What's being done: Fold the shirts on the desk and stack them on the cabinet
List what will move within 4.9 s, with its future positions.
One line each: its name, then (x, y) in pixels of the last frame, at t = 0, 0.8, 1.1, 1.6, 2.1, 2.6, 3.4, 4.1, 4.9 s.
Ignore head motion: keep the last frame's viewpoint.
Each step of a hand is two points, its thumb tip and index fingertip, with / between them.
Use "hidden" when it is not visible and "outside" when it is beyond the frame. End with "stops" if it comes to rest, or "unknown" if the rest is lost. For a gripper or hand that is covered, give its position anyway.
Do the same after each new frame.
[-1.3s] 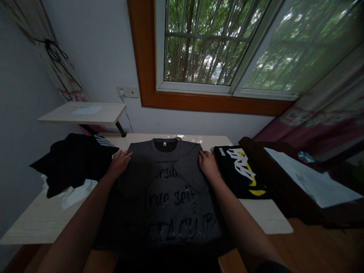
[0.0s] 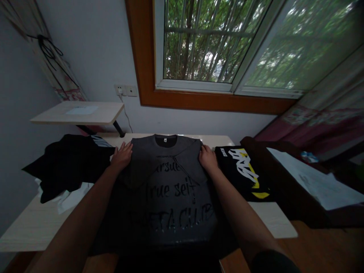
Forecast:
dark gray T-shirt with lettering: (165, 190) (166, 185) (166, 185) (165, 184) (165, 180) (164, 183) (164, 189) (165, 191) (165, 192)
left hand: (131, 152)/(133, 145) (131, 151)/(132, 144) (130, 152)/(131, 146) (130, 147)/(131, 141) (132, 142)/(132, 136) (152, 156)/(153, 148) (129, 193)/(134, 180) (110, 199)/(114, 188) (110, 196)/(113, 188)
right hand: (201, 152)/(201, 147) (199, 151)/(200, 145) (201, 153)/(202, 148) (201, 148)/(200, 144) (198, 143)/(201, 137) (179, 156)/(179, 148) (197, 184)/(193, 174) (218, 196)/(213, 185) (226, 205)/(220, 185)

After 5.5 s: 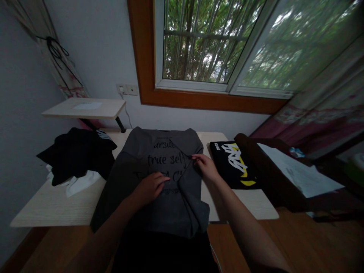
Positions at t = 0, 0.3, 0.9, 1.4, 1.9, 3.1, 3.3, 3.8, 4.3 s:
dark gray T-shirt with lettering: (160, 178) (159, 178) (157, 176) (156, 175) (157, 177) (160, 181) (160, 183) (160, 178) (154, 173)
left hand: (163, 184)/(171, 180) (177, 189)/(190, 189) (164, 195)/(163, 204) (177, 197)/(183, 189) (193, 214)/(201, 212) (166, 172)/(171, 168) (175, 171)/(181, 167) (205, 183)/(209, 183) (180, 169)/(188, 170)
right hand: (197, 160)/(192, 157) (200, 160)/(195, 155) (200, 160)/(195, 153) (200, 160)/(196, 153) (201, 159)/(197, 153) (201, 145)/(200, 143) (200, 144)/(199, 141) (200, 144)/(199, 140) (190, 131)/(189, 127)

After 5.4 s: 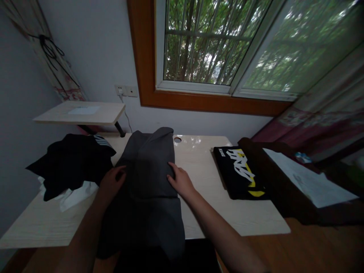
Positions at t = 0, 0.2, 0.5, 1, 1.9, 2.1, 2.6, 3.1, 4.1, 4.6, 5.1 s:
dark gray T-shirt with lettering: (146, 188) (145, 189) (145, 189) (154, 191) (162, 198) (162, 199) (166, 200) (165, 200) (164, 200) (157, 199) (156, 199)
left hand: (125, 174)/(126, 167) (118, 176)/(118, 166) (114, 181)/(112, 172) (123, 198)/(127, 187) (127, 200)/(131, 181) (126, 197)/(131, 183) (156, 183)/(152, 178) (151, 182)/(151, 181) (145, 186)/(143, 183) (130, 189)/(129, 182) (128, 190)/(126, 185)
right hand: (169, 175)/(169, 163) (171, 177)/(169, 169) (170, 185)/(168, 177) (184, 197)/(181, 196) (196, 206)/(189, 196) (197, 205)/(192, 194) (174, 150)/(174, 142) (166, 143)/(163, 140) (160, 146)/(157, 144) (144, 150)/(143, 144) (149, 145)/(150, 144)

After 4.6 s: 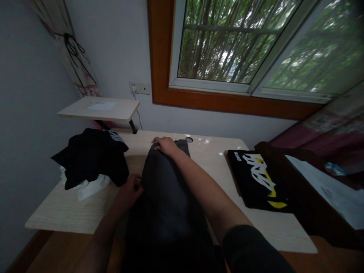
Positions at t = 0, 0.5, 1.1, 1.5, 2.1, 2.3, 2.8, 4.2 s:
dark gray T-shirt with lettering: (167, 199) (166, 198) (167, 197) (168, 197) (167, 195) (166, 194) (166, 194) (170, 187)
left hand: (141, 186)/(141, 179) (139, 187)/(138, 182) (145, 174)/(145, 167) (151, 156)/(155, 144) (154, 146)/(152, 148) (153, 146)/(152, 146) (151, 146)/(149, 144) (160, 141)/(155, 130)
right hand: (156, 149)/(154, 142) (161, 144)/(162, 143) (179, 143)/(177, 137) (187, 149)/(182, 144) (181, 140)/(180, 134) (180, 140)/(180, 135) (186, 148)/(187, 143) (193, 139)/(190, 136)

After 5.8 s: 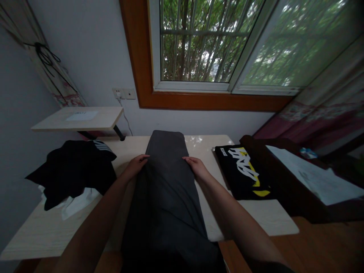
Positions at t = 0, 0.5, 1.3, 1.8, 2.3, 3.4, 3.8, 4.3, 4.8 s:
dark gray T-shirt with lettering: (166, 190) (171, 189) (173, 191) (175, 190) (174, 191) (173, 192) (172, 190) (171, 182) (173, 182)
left hand: (147, 160)/(150, 156) (150, 153)/(153, 151) (151, 153)/(155, 153) (151, 157)/(153, 152) (151, 182)/(150, 167) (153, 162)/(155, 156) (153, 156)/(154, 150) (153, 151)/(154, 145) (156, 172)/(161, 165)
right hand: (185, 158)/(182, 158) (187, 155)/(184, 153) (190, 165)/(186, 160) (192, 163)/(189, 159) (194, 175)/(190, 168) unknown

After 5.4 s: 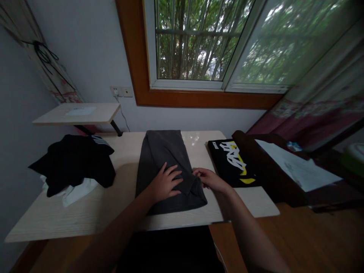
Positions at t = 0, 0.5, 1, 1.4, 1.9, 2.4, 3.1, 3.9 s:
left hand: (180, 193)/(183, 181) (181, 188)/(184, 184) (149, 204)/(157, 201) (147, 191)/(150, 180) (151, 199)/(151, 182) (139, 206)/(141, 201) (143, 181)/(145, 169) (146, 155)/(141, 146)
right hand: (196, 179)/(193, 177) (195, 176)/(194, 177) (193, 185)/(191, 177) (193, 189)/(188, 182) (190, 188)/(188, 183) (190, 196)/(186, 187) (156, 221)/(155, 200) (158, 216)/(156, 214)

